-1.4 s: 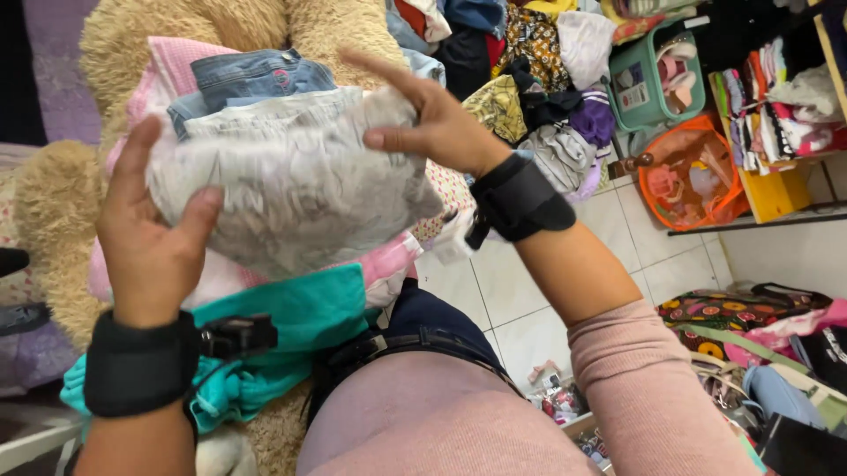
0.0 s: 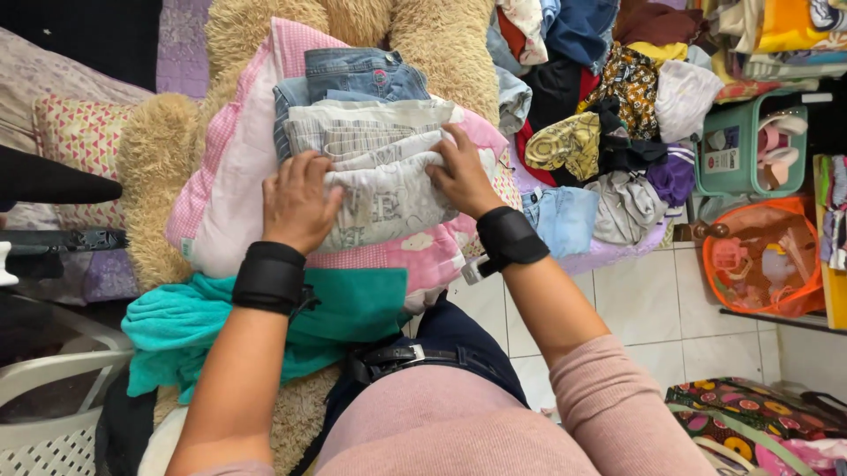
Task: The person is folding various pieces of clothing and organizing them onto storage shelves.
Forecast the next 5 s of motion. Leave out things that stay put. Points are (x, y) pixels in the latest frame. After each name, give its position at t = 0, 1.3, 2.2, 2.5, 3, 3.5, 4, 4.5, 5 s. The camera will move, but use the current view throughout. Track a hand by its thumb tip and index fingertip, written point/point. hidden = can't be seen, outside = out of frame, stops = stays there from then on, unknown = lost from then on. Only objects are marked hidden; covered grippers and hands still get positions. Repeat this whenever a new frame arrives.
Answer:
white garment with grey letter print: (377, 175) (359, 115) (353, 130) (365, 139) (374, 164) (372, 161) (552, 196) outside outside
left hand: (344, 195)/(328, 167) (337, 156)/(307, 85) (287, 143)/(257, 131) (304, 136)/(290, 139) (299, 164)/(268, 133) (271, 150)/(271, 149) (474, 199)/(469, 185) (797, 306)/(791, 274) outside
right hand: (429, 170)/(433, 151) (377, 148)/(361, 112) (391, 177)/(341, 129) (411, 155)/(423, 170) (410, 165)/(402, 168) (397, 166)/(385, 152) (575, 206)/(562, 175) outside outside

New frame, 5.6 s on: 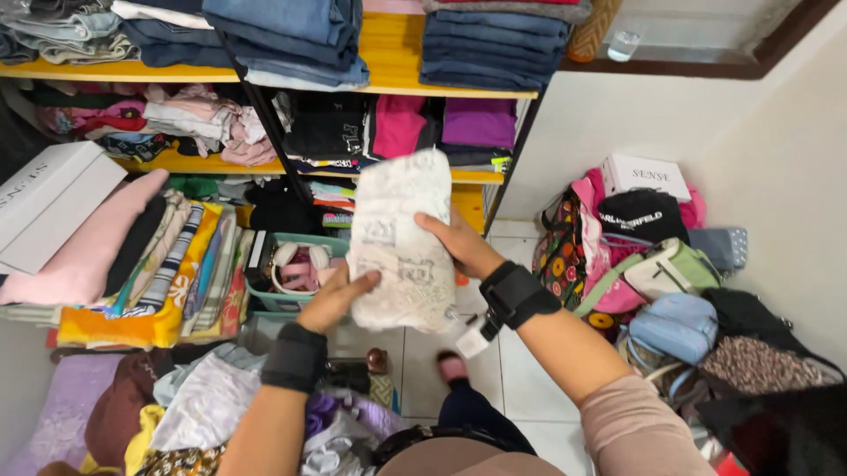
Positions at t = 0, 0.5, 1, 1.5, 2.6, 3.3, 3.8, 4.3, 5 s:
white garment with grey letter print: (402, 242) (377, 22) (375, 24) (397, 64) (397, 76) (403, 68) (408, 45) (408, 47) (399, 33)
left hand: (378, 275)/(380, 252) (365, 76)/(351, 50) (369, 76)/(343, 52) (375, 87)/(367, 72) (384, 100)/(379, 72) (393, 138)/(401, 98) (406, 84)/(423, 60) (411, 110)/(416, 69) (399, 61)/(408, 45)
right hand: (419, 216)/(414, 199) (387, 23)/outside (389, 43)/(402, 14) (438, 54)/(423, 49) (410, 48)/(392, 66) (412, 69)/(400, 86) (439, 63)/(414, 80) (426, 75)/(416, 77) (426, 120)/(419, 125)

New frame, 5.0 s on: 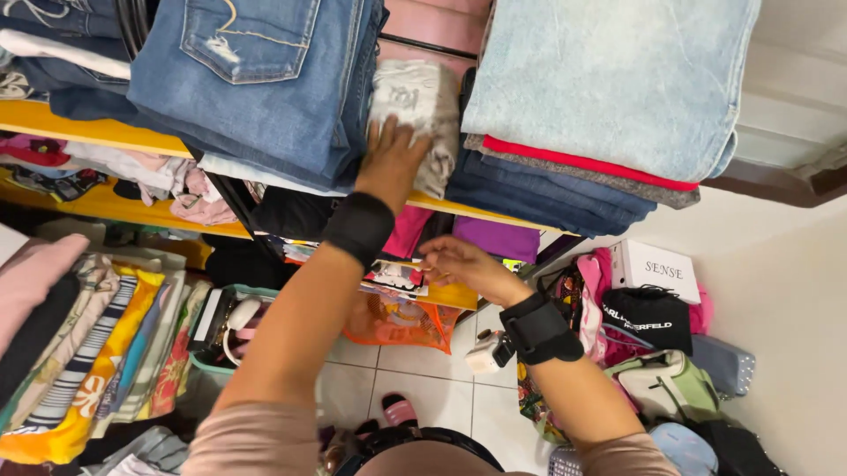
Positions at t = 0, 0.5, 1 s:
left hand: (409, 158)/(425, 140) (417, 194)/(426, 174) (408, 217)/(413, 192)
right hand: (435, 257)/(423, 252) (430, 267)/(423, 258) (402, 294)/(393, 289)

